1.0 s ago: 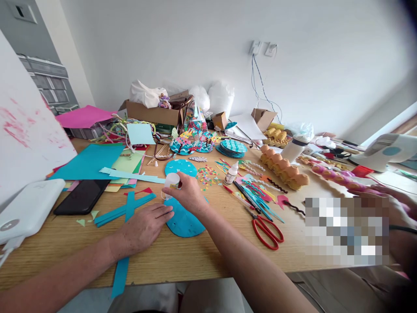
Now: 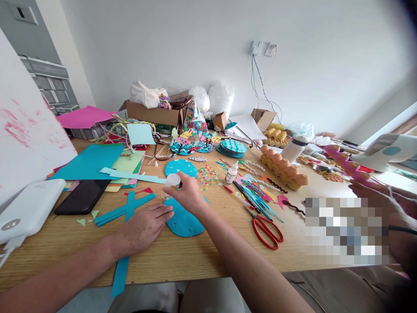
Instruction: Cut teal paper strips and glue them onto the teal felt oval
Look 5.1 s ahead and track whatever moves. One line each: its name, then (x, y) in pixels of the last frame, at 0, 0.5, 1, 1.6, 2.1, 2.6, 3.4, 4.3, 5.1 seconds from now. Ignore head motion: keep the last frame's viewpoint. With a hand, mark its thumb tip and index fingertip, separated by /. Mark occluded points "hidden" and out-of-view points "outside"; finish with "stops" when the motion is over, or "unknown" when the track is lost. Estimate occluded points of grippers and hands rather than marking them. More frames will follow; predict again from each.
white glue bottle with yellow label: (171, 183) (173, 182) (172, 183) (172, 183) (173, 183) (174, 182) (182, 185) (174, 182) (172, 183)
right hand: (163, 188)/(173, 188) (165, 187)/(176, 186) (164, 187)/(175, 187) (164, 188)/(175, 187) (165, 188)/(176, 188) (165, 187)/(175, 187) (173, 191)/(183, 190) (166, 186)/(176, 186) (163, 188)/(175, 188)

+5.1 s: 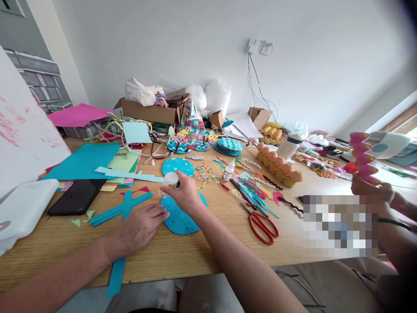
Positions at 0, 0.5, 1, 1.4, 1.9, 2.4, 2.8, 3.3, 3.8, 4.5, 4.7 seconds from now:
white glue bottle with yellow label: (169, 182) (170, 182) (171, 181) (180, 182) (182, 187) stops
right hand: (161, 187)/(172, 186) (161, 187)/(172, 187) (161, 186)/(173, 186) (170, 186)/(181, 186) (172, 191)/(183, 191) stops

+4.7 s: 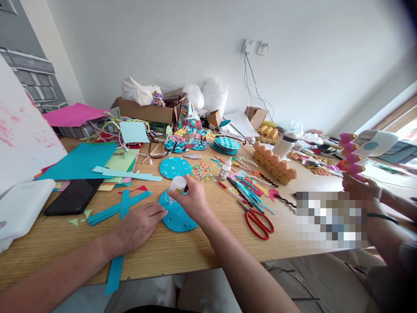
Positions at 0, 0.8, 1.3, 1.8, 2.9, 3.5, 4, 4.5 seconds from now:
white glue bottle with yellow label: (177, 186) (178, 187) (198, 184) (192, 192) (189, 192) stops
left hand: (159, 217)/(169, 216) (159, 217)/(168, 216) (158, 217)/(168, 216) (157, 217)/(169, 216) (158, 217)/(169, 215) (156, 220)/(174, 221) (162, 224)/(173, 224) (163, 225)/(175, 224)
right hand: (168, 192)/(179, 191) (170, 191)/(180, 191) (189, 184)/(195, 183) (183, 195)/(192, 196) (179, 198)/(187, 196) stops

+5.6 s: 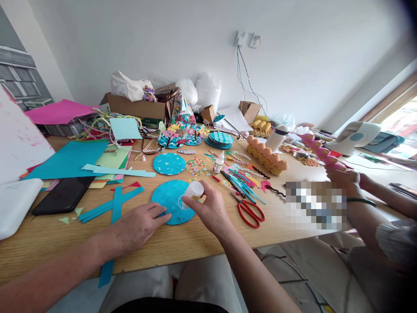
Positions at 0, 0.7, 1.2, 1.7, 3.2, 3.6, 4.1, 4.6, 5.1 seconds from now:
white glue bottle with yellow label: (193, 192) (191, 194) (192, 193) (191, 195) (200, 191) (202, 200) stops
left hand: (154, 220)/(170, 219) (156, 221)/(173, 221) (155, 221)/(173, 221) (154, 222)/(173, 221) (153, 222)/(173, 221) (161, 224)/(175, 226) stops
right hand: (183, 196)/(193, 198) (181, 199)/(192, 200) (181, 199)/(192, 199) (182, 198)/(193, 200) (191, 194)/(199, 195) (191, 203)/(202, 204) stops

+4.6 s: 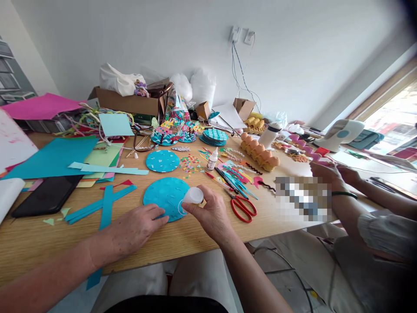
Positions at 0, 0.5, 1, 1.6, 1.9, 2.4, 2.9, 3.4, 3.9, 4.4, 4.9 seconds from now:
white glue bottle with yellow label: (192, 198) (192, 198) (194, 198) (193, 198) (198, 197) (213, 191) (217, 190) (214, 178) (188, 165) (188, 131) (197, 141)
left hand: (155, 222)/(168, 223) (154, 222)/(167, 222) (155, 223)/(168, 223) (155, 223)/(168, 223) (154, 223)/(168, 223) (148, 222)/(166, 223) (149, 223)/(169, 223) (193, 202)/(198, 183) (196, 173)/(194, 162) (192, 134)/(190, 132) (200, 144)/(198, 142)
right hand: (183, 203)/(193, 204) (182, 202)/(193, 204) (183, 203)/(194, 204) (183, 201)/(194, 202) (190, 198)/(198, 198) (218, 185)/(217, 186) (223, 184)/(221, 184) (222, 180)/(216, 175) (205, 176)/(201, 176) (195, 201)/(192, 206) (197, 198)/(194, 204)

